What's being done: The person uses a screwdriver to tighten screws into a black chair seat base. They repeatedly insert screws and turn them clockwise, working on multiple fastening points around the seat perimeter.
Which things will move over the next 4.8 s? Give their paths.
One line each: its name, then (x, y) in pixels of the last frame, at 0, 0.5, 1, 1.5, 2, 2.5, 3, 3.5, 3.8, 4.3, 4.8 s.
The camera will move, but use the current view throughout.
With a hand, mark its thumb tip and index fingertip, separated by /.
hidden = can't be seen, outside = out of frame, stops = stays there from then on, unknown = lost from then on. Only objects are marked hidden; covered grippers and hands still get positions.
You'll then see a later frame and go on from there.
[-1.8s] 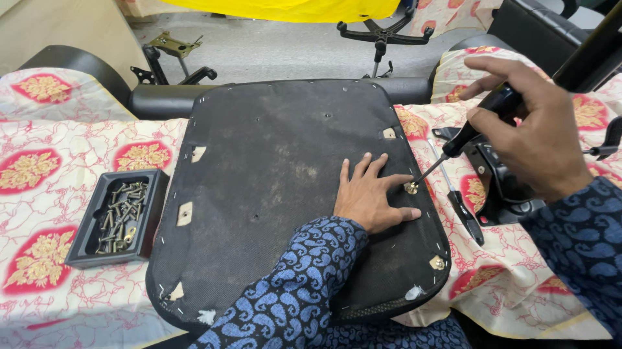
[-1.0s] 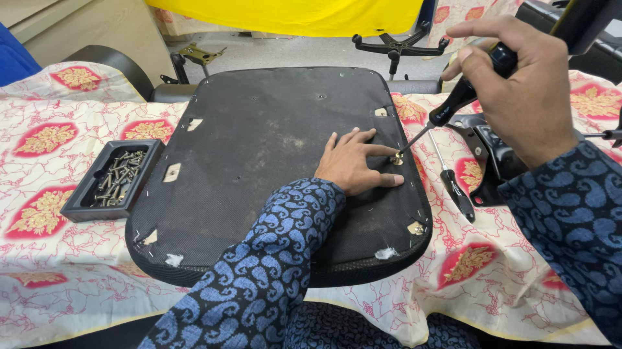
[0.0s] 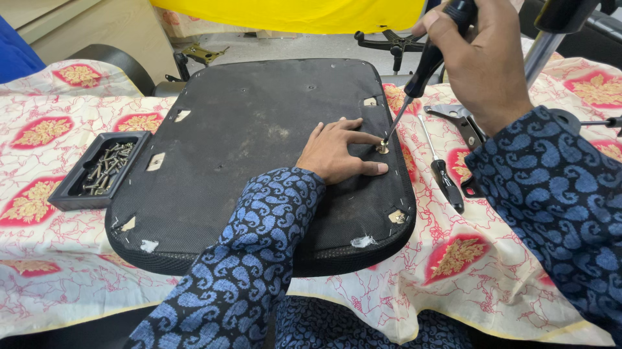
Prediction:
black-handled screwdriver: (425, 70) (433, 75) (429, 73) (423, 51) (436, 56) (443, 53) (444, 61) (438, 59) (438, 63) (439, 75) (437, 53)
brass screw: (384, 144) (383, 144) (383, 142) (385, 132) (392, 139) (401, 142) (407, 144) (404, 145) (402, 148) (402, 150) (402, 141)
left hand: (386, 174)/(379, 145) (384, 174)/(379, 145) (388, 172)/(381, 142) (389, 169)/(384, 138) (389, 193)/(392, 143) (384, 207)/(399, 148) (389, 205)/(402, 145) (384, 205)/(398, 144) (381, 205)/(398, 147) (380, 201)/(394, 145) (385, 194)/(399, 142)
right hand: (432, 15)/(432, 15) (457, 7)/(448, 20) outside/(443, 16) outside (450, 14)/outside (443, 21)/(448, 0) (453, 20)/(462, 10) (449, 25)/(459, 16) (456, 29)/(463, 19) (461, 38)/(471, 28) (449, 9)/outside

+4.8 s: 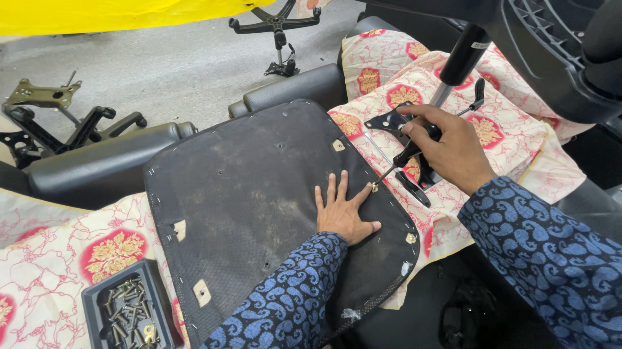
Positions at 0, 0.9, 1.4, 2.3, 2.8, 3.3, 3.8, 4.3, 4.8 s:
black-handled screwdriver: (406, 154) (406, 152) (407, 153) (412, 156) (412, 158) (411, 156) (424, 139) (406, 184) hidden
right hand: (408, 130)/(403, 112) (404, 132)/(398, 116) (407, 131)/(399, 113) (415, 133)/(410, 111) (417, 134)/(411, 111) (415, 132)/(409, 106) (447, 113)/(443, 106) (402, 200)/(398, 192) (376, 188)/(378, 183)

